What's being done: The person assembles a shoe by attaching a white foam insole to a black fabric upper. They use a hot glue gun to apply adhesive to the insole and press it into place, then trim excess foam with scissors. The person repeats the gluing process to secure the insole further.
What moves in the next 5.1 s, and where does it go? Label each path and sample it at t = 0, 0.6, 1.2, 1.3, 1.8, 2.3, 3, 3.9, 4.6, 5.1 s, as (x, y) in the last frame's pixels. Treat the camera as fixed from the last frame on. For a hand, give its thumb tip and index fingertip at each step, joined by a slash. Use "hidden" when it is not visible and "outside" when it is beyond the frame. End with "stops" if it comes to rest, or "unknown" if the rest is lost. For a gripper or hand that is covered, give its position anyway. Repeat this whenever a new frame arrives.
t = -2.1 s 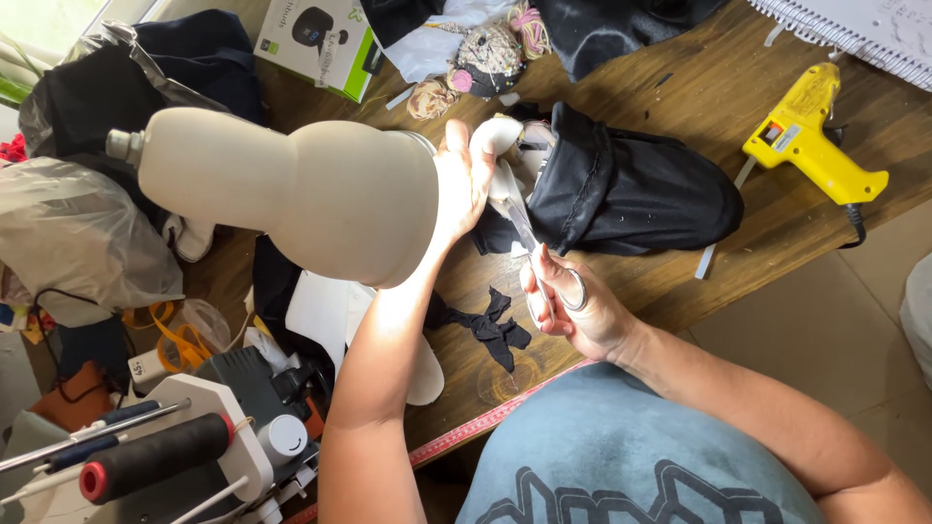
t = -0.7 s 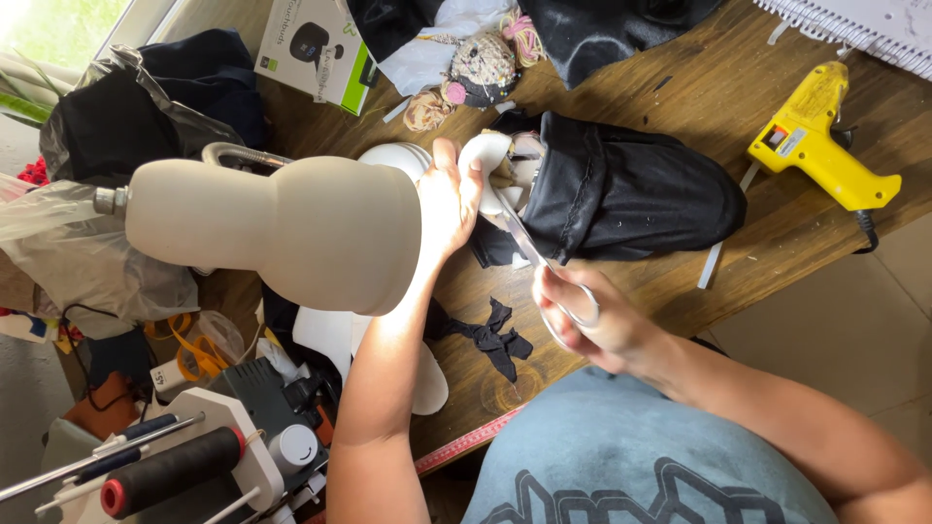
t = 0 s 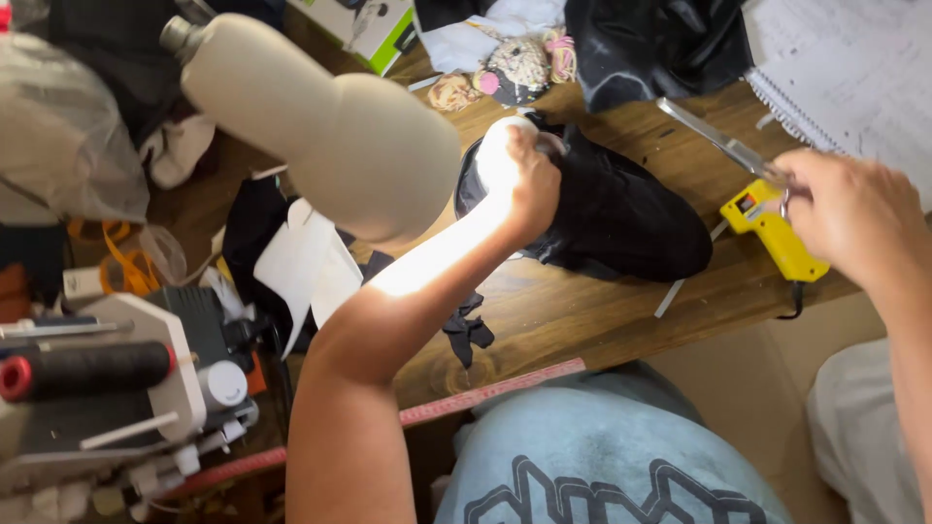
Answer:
sneaker with black fabric cover and white foam collar: (590, 204) (569, 203) (560, 248) (560, 251) (564, 259) (541, 258) (556, 259) (544, 285) (571, 294) (594, 299)
metal scissors: (750, 160) (716, 139) (686, 121) stops
left hand: (529, 167)/(523, 149) (470, 187)/(454, 171) (503, 134)/(509, 120) (504, 139)/(513, 124) (536, 148)/(541, 118) (534, 180)/(519, 154) (533, 173)/(521, 160) (592, 223)/(579, 176) (593, 216)/(594, 203) (624, 282)/(603, 258)
right hand: (773, 203)/(771, 182) (611, 137)/(603, 106) (539, 155)/(552, 136) (543, 148)/(560, 135) (543, 164)/(554, 141) (541, 176)/(554, 110) (554, 150)/(551, 147) (601, 198)/(596, 155) (581, 297)/(626, 192) (619, 275)/(658, 196)

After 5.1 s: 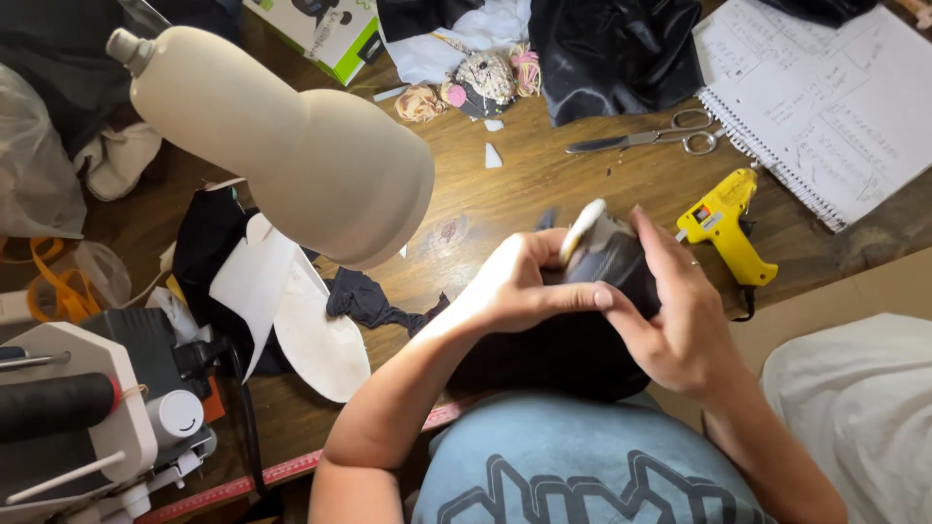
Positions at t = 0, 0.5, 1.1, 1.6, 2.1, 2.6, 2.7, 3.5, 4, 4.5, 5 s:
sneaker with black fabric cover and white foam collar: (575, 313) (611, 332) (593, 356) (589, 364) (590, 360) (594, 366) (597, 367) (627, 368) (614, 372) (610, 374) (606, 361)
yellow hot glue gun: (724, 221) (725, 206) (752, 340) (722, 322) (748, 312) (740, 319) (744, 322) (735, 321) (719, 322) (706, 197) (731, 205)
left hand: (610, 299)/(586, 274) (628, 306)/(597, 288) (616, 344)/(642, 272) (615, 354)/(648, 278) (612, 353)/(643, 275) (615, 359)/(645, 279) (616, 360)/(644, 280) (619, 369)/(653, 284) (602, 367)/(626, 283) (604, 364)/(615, 279) (598, 357)/(601, 284)
right hand: (603, 291)/(638, 212) (722, 250)/(760, 209) (764, 385)/(724, 349) (722, 361)/(705, 332) (748, 357)/(731, 335) (740, 363)/(719, 353) (741, 363)/(719, 356) (725, 357)/(694, 331) (707, 350)/(684, 347) (695, 231)/(740, 194) (703, 241)/(695, 246)

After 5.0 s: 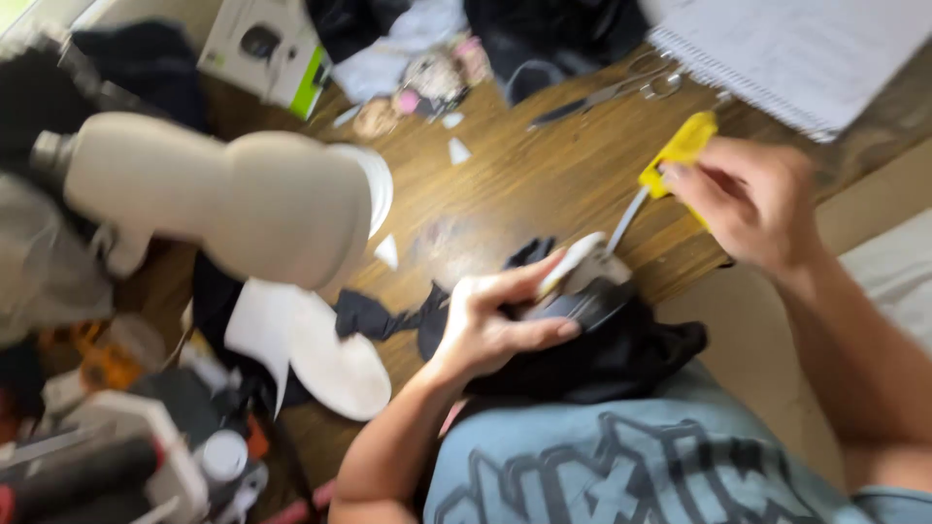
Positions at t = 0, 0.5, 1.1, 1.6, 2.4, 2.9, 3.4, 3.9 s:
sneaker with black fabric cover and white foam collar: (582, 335) (596, 340) (588, 344) (587, 348) (598, 346) (601, 342) (595, 344) (590, 349)
left hand: (573, 333)/(564, 260) (614, 331)/(606, 257) (605, 350)/(590, 294) (581, 309)/(590, 300) (598, 300)/(588, 309) (592, 314)/(586, 315) (587, 315)/(583, 312) (600, 315)/(585, 321)
right hand: (656, 193)/(652, 200) (600, 239)/(600, 255) (601, 281)/(592, 282) (611, 299)/(597, 296) (621, 303)/(625, 300) (619, 306)/(613, 306) (615, 300)/(602, 298) (628, 301)/(638, 300)

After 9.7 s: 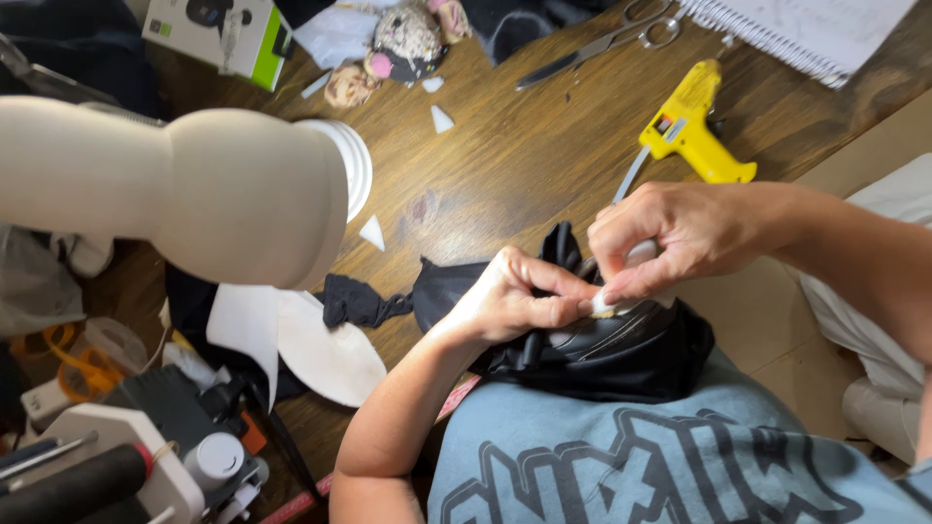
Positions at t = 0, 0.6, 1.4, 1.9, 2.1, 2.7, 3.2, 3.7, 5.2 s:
sneaker with black fabric cover and white foam collar: (585, 338) (590, 340) (578, 334) (580, 330) (583, 331) (584, 332) (592, 336) (591, 340) (584, 302)
left hand: (581, 312)/(600, 301) (577, 316)/(587, 303) (577, 307)/(601, 293) (574, 305)/(599, 274) (575, 308)/(602, 276) (566, 314)/(586, 284) (571, 313)/(588, 284) (578, 316)/(591, 301) (543, 233)/(537, 280)
right hand: (611, 306)/(642, 297) (599, 301)/(635, 294) (631, 274)/(595, 282) (622, 258)/(610, 243) (638, 258)/(614, 237) (592, 280)/(607, 261) (614, 279)/(610, 274) (618, 288)/(617, 285) (672, 279)/(657, 285)

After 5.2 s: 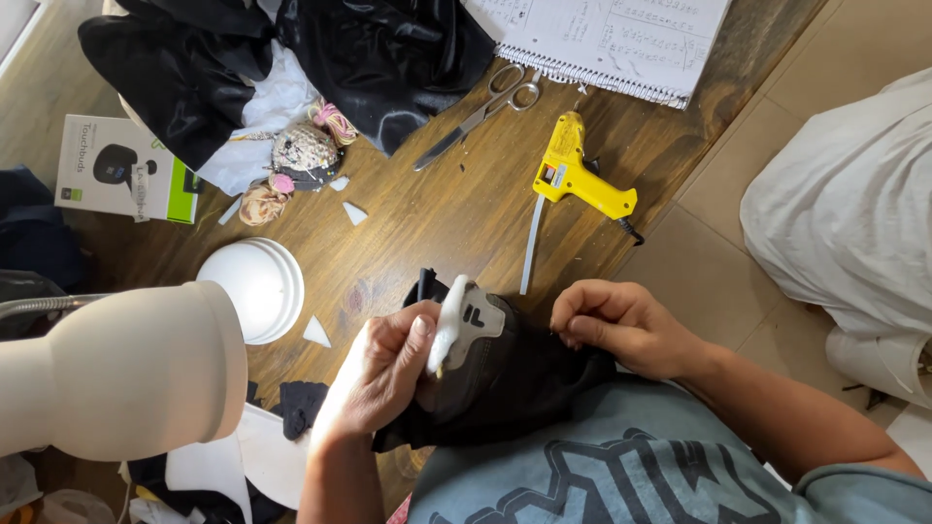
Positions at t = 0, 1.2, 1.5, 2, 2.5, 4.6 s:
sneaker with black fabric cover and white foam collar: (488, 371) (417, 352) (440, 338) (458, 353) (429, 392) (412, 391)
left hand: (432, 321)/(445, 359) (297, 514)/(380, 324) (383, 488)/(422, 319) (461, 507)/(421, 344) (445, 502)/(397, 379) (441, 449)/(399, 364)
right hand: (570, 323)/(561, 329) (583, 335)/(562, 296) (592, 294)/(581, 286) (521, 372)/(462, 315) (454, 361)/(411, 344) unknown

